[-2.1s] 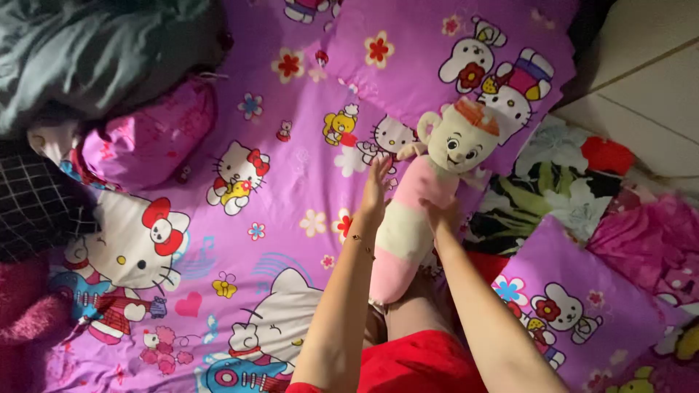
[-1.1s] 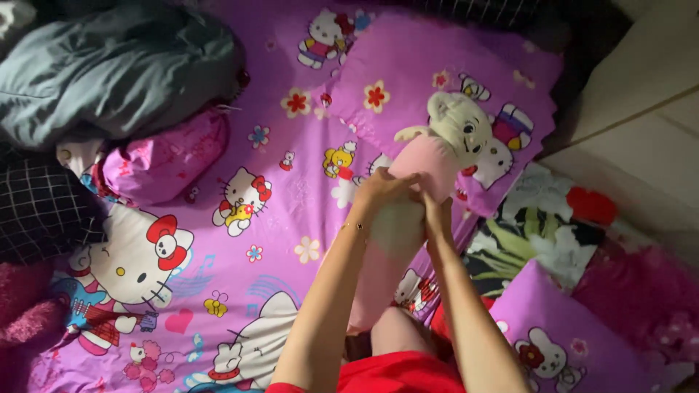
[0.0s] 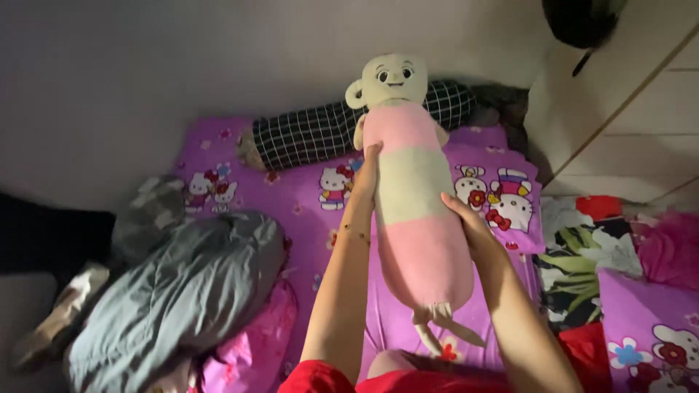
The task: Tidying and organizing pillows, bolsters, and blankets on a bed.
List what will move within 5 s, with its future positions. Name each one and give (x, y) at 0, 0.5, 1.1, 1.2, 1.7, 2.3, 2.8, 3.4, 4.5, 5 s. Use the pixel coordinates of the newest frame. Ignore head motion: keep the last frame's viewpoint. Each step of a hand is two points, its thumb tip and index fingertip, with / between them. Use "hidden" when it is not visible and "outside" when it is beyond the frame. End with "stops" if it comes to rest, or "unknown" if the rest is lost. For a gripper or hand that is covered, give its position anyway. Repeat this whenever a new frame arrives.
pink and cream long plush doll: (413, 183) (434, 110) (426, 64) (414, 64) (373, 87) (404, 108) (528, 136) outside outside hidden
left hand: (378, 145)/(383, 153) (403, 81)/(419, 88) (390, 42)/(399, 54) (380, 46)/(386, 46) (344, 65)/(354, 75) (379, 81)/(390, 89) (518, 98)/(521, 109) outside (540, 70)/(545, 72) (391, 129)/(396, 127)
right hand: (446, 195)/(425, 196) (457, 104)/(443, 110) (445, 43)/(435, 60) (433, 47)/(422, 61) (385, 72)/(380, 83) (417, 104)/(413, 110) (547, 141)/(543, 143) outside (612, 125)/(614, 117) (453, 138)/(448, 131)

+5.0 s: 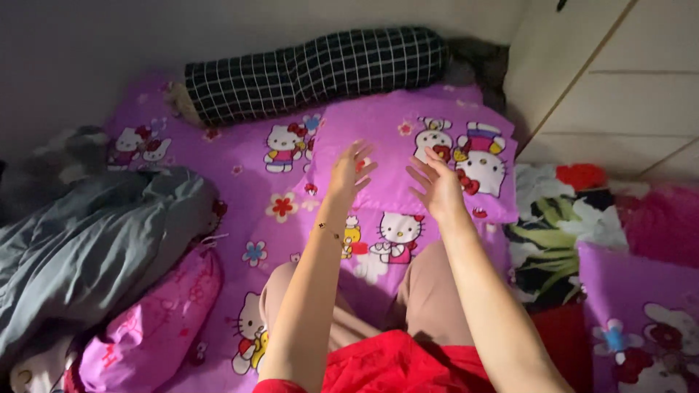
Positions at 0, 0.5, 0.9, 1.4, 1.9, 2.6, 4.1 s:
purple Hello Kitty pillow: (410, 153) (410, 153) (410, 153) (393, 143) (389, 142) (402, 159) outside
left hand: (355, 144)/(363, 139) (362, 176)/(368, 173) (369, 179)/(374, 180) (373, 175)/(372, 187) (371, 159)/(381, 174) (376, 151)/(369, 153) outside
right hand: (431, 159)/(426, 147) (407, 193)/(404, 195) (403, 197)/(401, 209) (406, 198)/(403, 198) (397, 185)/(397, 187) (498, 185)/(505, 188) outside

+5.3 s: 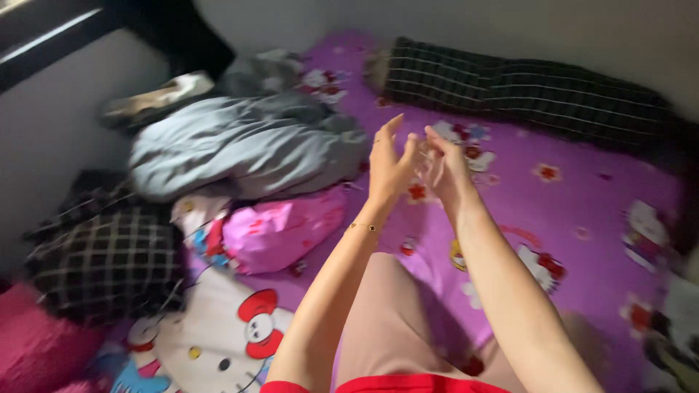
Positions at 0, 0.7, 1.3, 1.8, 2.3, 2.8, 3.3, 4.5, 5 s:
pink Hello Kitty bolster: (262, 229) (262, 229) (265, 231) (284, 217) (316, 207) (407, 233) (415, 232) outside outside
left hand: (413, 135)/(398, 115) (289, 199)/(278, 200) (296, 205)/(289, 206) (336, 181)/(332, 177) (356, 164)/(355, 158) (412, 205)/(408, 198) (416, 202)/(411, 202) outside outside
right hand: (435, 130)/(427, 131) (310, 209)/(319, 202) (318, 232)/(319, 234) (343, 214)/(339, 215) (402, 197)/(407, 200) (556, 234)/(559, 236) (450, 235)/(442, 240) outside outside

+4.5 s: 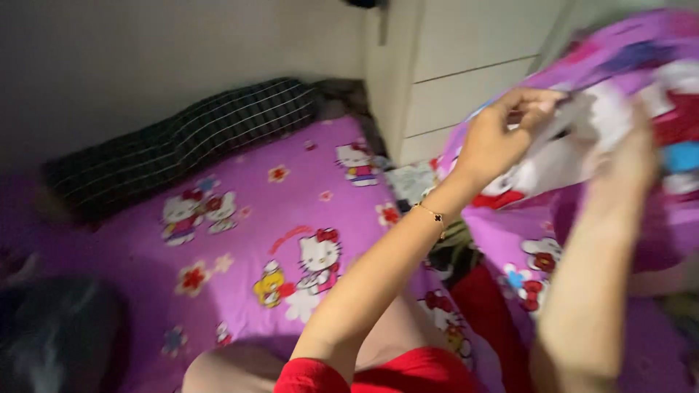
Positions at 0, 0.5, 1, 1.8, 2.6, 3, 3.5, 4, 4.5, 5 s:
pink Hello Kitty bolster: (595, 136) outside hidden hidden hidden hidden hidden hidden hidden hidden
grey blanket: (55, 333) (55, 333) (55, 333) (55, 333) outside outside (220, 258) (203, 266) (146, 254) (164, 255)
left hand: (546, 110)/(558, 103) (491, 107)/(484, 93) (242, 132)/(232, 128) (22, 378)/(11, 391) (81, 383)/outside (131, 331)/(35, 307) (307, 217)/(257, 165) (226, 244)/(175, 241) (184, 313)/(144, 320) (187, 306)/(186, 290)
right hand: (638, 99)/(620, 91) (610, 117)/(615, 116) (312, 148)/(307, 145) (101, 336)/(130, 323) (128, 312)/(139, 311) (212, 228)/(229, 230) (394, 137)/(401, 137) (300, 160)/(299, 148) (198, 302)/(173, 262) (204, 292)/(190, 272)

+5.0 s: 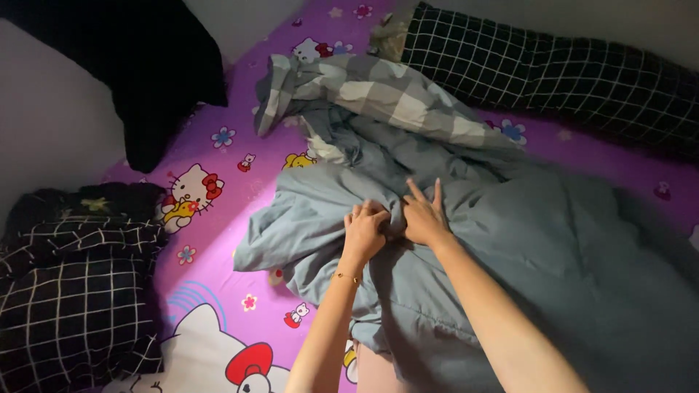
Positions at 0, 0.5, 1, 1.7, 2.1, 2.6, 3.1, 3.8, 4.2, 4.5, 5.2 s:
grey blanket: (448, 229) (439, 224) (443, 226) (540, 306) outside hidden hidden hidden hidden hidden hidden
left hand: (380, 233)/(389, 218) (378, 232)/(384, 212) (379, 231)/(386, 213) (455, 270)/(420, 182) outside unknown
right hand: (398, 231)/(400, 200) (413, 220)/(419, 165) (409, 219)/(418, 205) (511, 259)/(531, 225) outside unknown

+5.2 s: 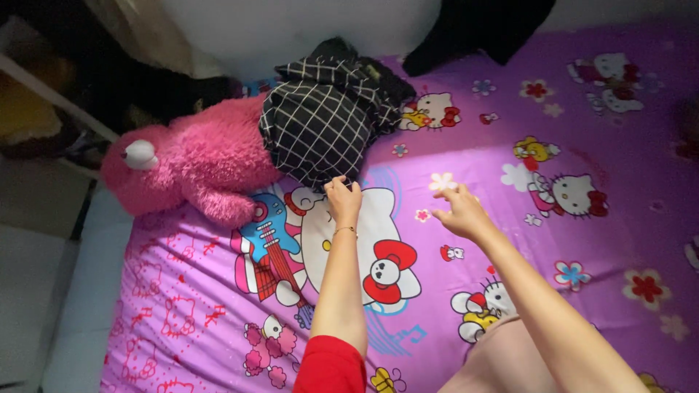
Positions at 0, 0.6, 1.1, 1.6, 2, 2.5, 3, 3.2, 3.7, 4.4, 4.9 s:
black pillow with checked cover: (330, 115) (331, 121) (331, 113) (386, 148) (390, 156) (400, 168) (409, 170) (452, 216) (496, 275) (495, 280) (612, 329)
left hand: (355, 182)/(342, 177) (355, 194)/(343, 193) (388, 185)/(385, 183) (478, 243)/(473, 246) (376, 191)/(348, 199) (381, 195)/(373, 203) (440, 193)/(433, 197) (558, 265)/(539, 266) (531, 286)/(509, 252) (435, 259)/(398, 245) (534, 264)/(501, 226)
right hand: (432, 213)/(435, 196) (459, 233)/(459, 221) (441, 229)/(442, 222) (464, 224)/(461, 229) (471, 236)/(466, 232) (508, 260)/(504, 261) (504, 257)/(513, 254) (556, 248)/(527, 264) (575, 332)/(571, 330) (572, 324)/(565, 328) outside

